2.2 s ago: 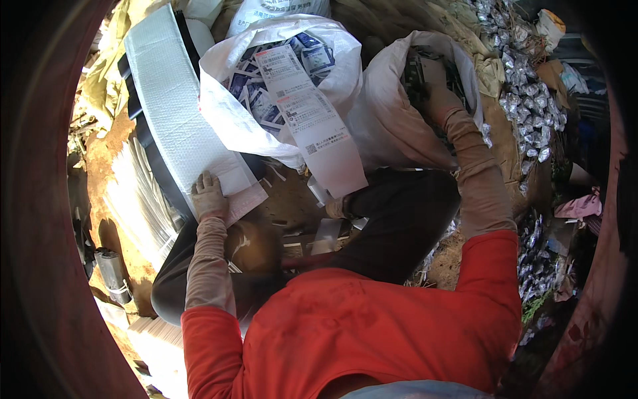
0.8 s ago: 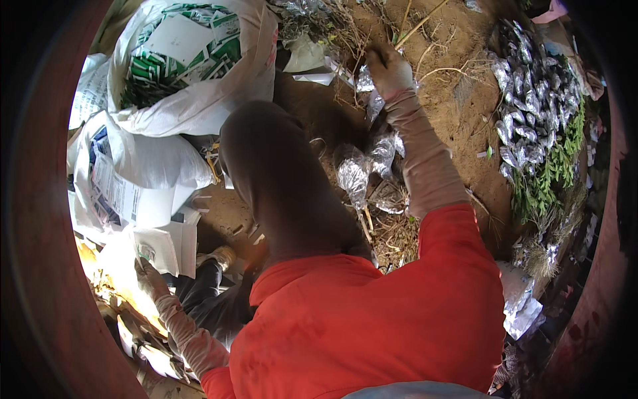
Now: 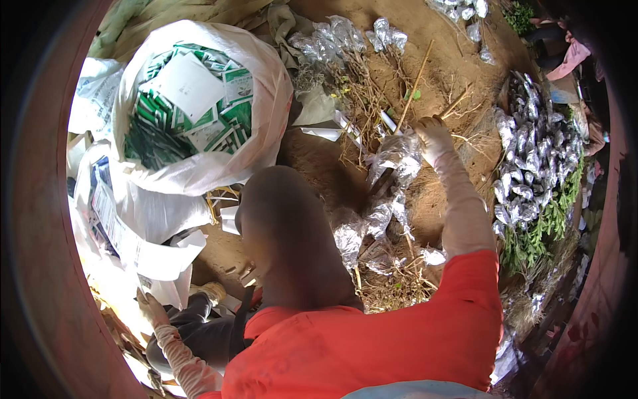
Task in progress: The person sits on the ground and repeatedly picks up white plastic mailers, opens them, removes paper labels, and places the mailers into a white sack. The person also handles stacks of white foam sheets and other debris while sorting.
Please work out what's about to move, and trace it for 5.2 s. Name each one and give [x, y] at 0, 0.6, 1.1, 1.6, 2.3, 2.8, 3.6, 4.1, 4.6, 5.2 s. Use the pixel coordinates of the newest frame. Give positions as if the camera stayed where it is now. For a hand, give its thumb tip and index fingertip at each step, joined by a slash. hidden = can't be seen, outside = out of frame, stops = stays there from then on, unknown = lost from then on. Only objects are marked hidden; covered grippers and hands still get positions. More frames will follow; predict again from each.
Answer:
white bubble mailer: [125, 279] [135, 278] [117, 275] [126, 280] [135, 289] [144, 304] [161, 261] [153, 259] [138, 282] [135, 282]
strip of shipping labels: [135, 239] [135, 239] [135, 239] [135, 239] [135, 239] [135, 239] [135, 239] [135, 239] [138, 235] [178, 267]
printed shipping label: [123, 240] [123, 240] [123, 240] [123, 240] [123, 240] [123, 240] [123, 240] [123, 240] [123, 240] [180, 274]
sapling with wrapped roots: [404, 152] [224, 279] [233, 274] [184, 305] hidden hidden hidden hidden hidden hidden
left hand: [146, 293]/[138, 285] [171, 292]/[161, 279] [156, 276]/[152, 268] [155, 289]/[143, 276] [185, 314]/[178, 312] [179, 330]/[170, 327] [187, 288]/[192, 290] [179, 284]/[190, 282] [155, 287]/[151, 287] [130, 248]/[140, 236]
right hand: [415, 133]/[410, 131] [212, 288]/[221, 280] [288, 301]/[284, 289] [188, 309]/[180, 298] [172, 301]/[164, 297] [223, 307]/[218, 307] [209, 256]/[220, 242] [176, 265]/[190, 257] [131, 221]/[136, 201] [169, 255]/[154, 243]

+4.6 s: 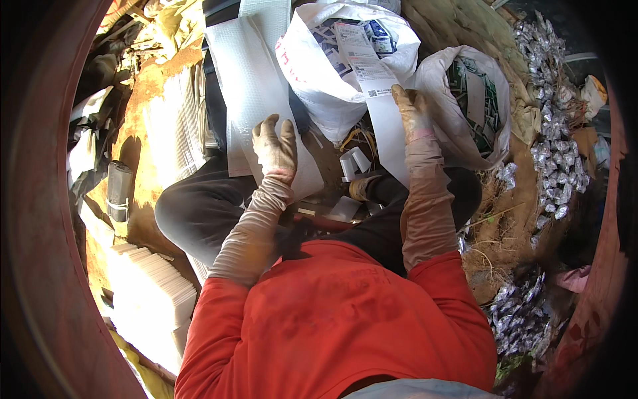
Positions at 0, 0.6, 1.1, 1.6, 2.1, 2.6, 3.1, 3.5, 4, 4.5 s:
white bubble mailer: [257, 100] [255, 96] [255, 96] [256, 92] [261, 90] [219, 88] [46, 155] [46, 155] hidden hidden
white bubble mailer: [271, 20] [271, 20] [271, 20] [271, 20] [271, 20] [271, 20] [271, 20] [271, 20] [259, 61] [261, 63]
strip of shipping labels: [379, 95] [373, 146] [383, 97] hidden hidden hidden hidden hidden hidden hidden
printed shipping label: [374, 78] [374, 151] [525, 180] [260, 105] [265, 103] [211, 74] [47, 152] hidden hidden hidden
left hand: [285, 124]/[272, 118] [360, 88]/[363, 93] [362, 80]/[361, 87] [282, 173]/[262, 175] [283, 174]/[280, 169] [250, 139]/[255, 134] [45, 208]/[56, 223] [203, 119]/[193, 101] [249, 143]/[251, 130] [254, 152]/[254, 139]
right hand: [391, 86]/[401, 84] [387, 134]/[392, 117] [574, 173]/[570, 167] [260, 101]/[262, 77] [269, 138]/[261, 116] [259, 128]/[260, 121] [240, 144]/[238, 118] [296, 199]/[288, 182] [457, 70]/[465, 67] [478, 72]/[480, 68]

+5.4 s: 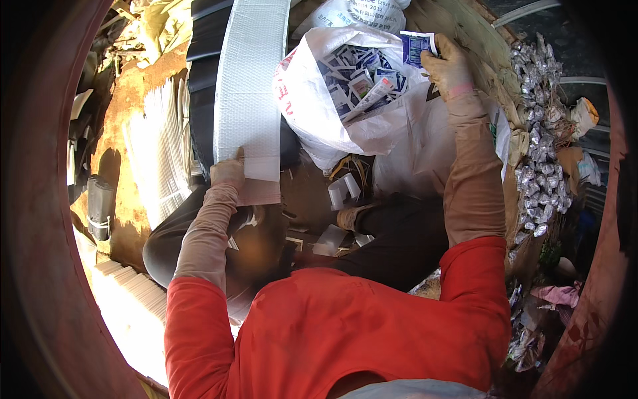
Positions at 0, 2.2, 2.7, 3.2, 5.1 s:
white bubble mailer: [249, 100] [229, 146] [216, 139] [253, 159] [256, 144]
sapling with wrapped roots: hidden [399, 234] [313, 209] [336, 216] hidden
left hand: [241, 160]/[239, 151] [278, 161]/[273, 145] [283, 150]/[281, 136] [312, 185]/[322, 166] [250, 198]/[246, 197]
right hand: [413, 57]/[411, 47] [422, 275]/[426, 268] [324, 226]/[320, 202] [343, 233]/[339, 233] [303, 189]/[312, 179]

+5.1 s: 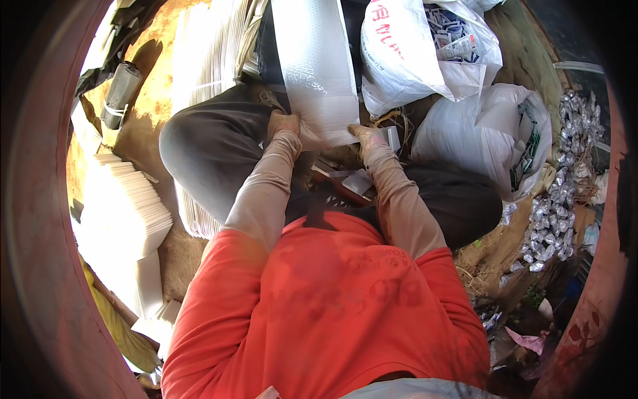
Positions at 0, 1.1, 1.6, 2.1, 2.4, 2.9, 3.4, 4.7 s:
white bubble mailer: [317, 65] [330, 29] [330, 29] [330, 29] [324, 38] [318, 30] [321, 34] hidden
strip of shipping labels: [459, 55] [464, 96] [437, 67] [433, 66] [436, 87] stops
printed shipping label: hidden hidden [428, 96] [532, 182] [411, 96] [320, 36] [325, 30] hidden
left hand: [291, 115]/[285, 114] [460, 102]/[448, 103] [433, 71]/[432, 73] [432, 74]/[428, 79] [358, 92]/[336, 87] [313, 124]/[315, 126] [321, 107]/[319, 107] [291, 63]/[299, 40]
right hand: [346, 124]/[356, 120] [451, 130]/[451, 122] [445, 107]/[469, 85] [558, 208]/[554, 210] [404, 57]/[417, 31] [302, 44]/[311, 20] [345, 105]/[357, 96] [501, 82]/[501, 78]

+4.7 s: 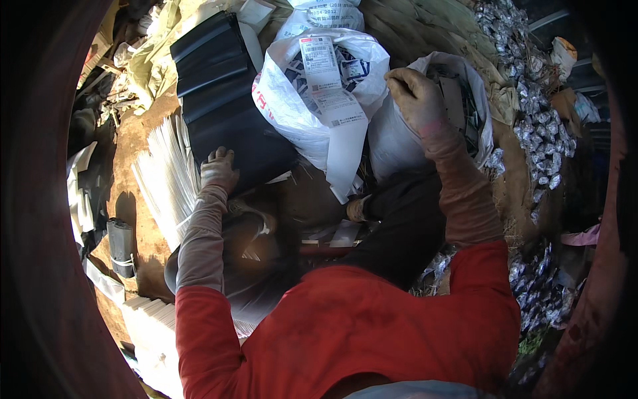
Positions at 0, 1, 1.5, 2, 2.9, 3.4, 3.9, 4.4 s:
white bubble mailer: hidden hidden hidden hidden hidden [202, 278] [153, 347] [112, 120]
green and blue sachets: hidden hidden [470, 74] [459, 80] [428, 98] [411, 106] [285, 338] [102, 66]
left hand: [235, 171]/[229, 150] [150, 202]/[148, 197] [232, 293]/[224, 281] [234, 283]/[230, 283] [260, 315]/[249, 318] [232, 349]/[230, 347] outside unknown
right hand: [386, 82]/[386, 77] [438, 97]/[437, 85] [463, 75]/[466, 69] [425, 57]/[418, 47] [410, 75]/[405, 65] [393, 83]/[384, 75] [278, 331]/[250, 337] [62, 89]/[76, 39]

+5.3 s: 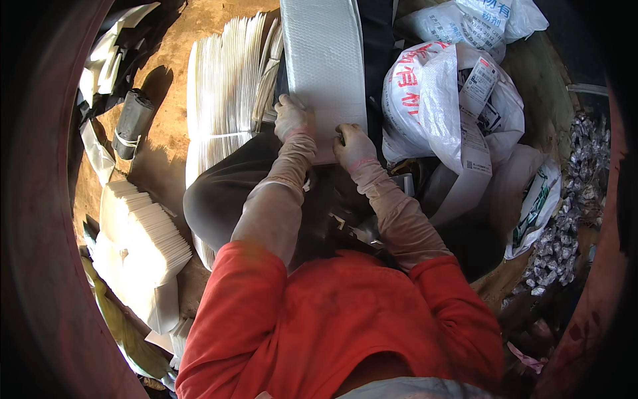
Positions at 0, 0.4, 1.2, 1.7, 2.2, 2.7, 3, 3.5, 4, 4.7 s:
white bubble mailer: [324, 70] [323, 63] [340, 63] [348, 42] [344, 51] [338, 43] [344, 50] [321, 81] [330, 81] [365, 91]
green and blue sachets: hidden hidden [348, 103] [324, 79] [332, 82] [327, 72] [334, 81] hidden hidden hidden
sapling with wrapped roots: hidden hidden hidden [394, 304] [433, 336] [452, 388] [470, 372] [375, 169] [410, 260] [414, 243]
left hand: [310, 105]/[296, 98] [320, 128]/[316, 110] [350, 96]/[345, 80] [324, 73]/[323, 57] [340, 69]/[328, 67] [329, 58]/[327, 58] [336, 73]/[334, 71] [359, 124]/[357, 110] [387, 116]/[382, 104] [403, 170]/[408, 159]
right hand: [337, 135]/[340, 127] [331, 165]/[334, 144] [393, 240]/[398, 227] [410, 309]/[408, 309] [431, 333]/[430, 330] [470, 396]/[470, 393] [483, 344]/[486, 339] [360, 187]/[364, 183] [398, 215]/[405, 190] [411, 209]/[398, 203]

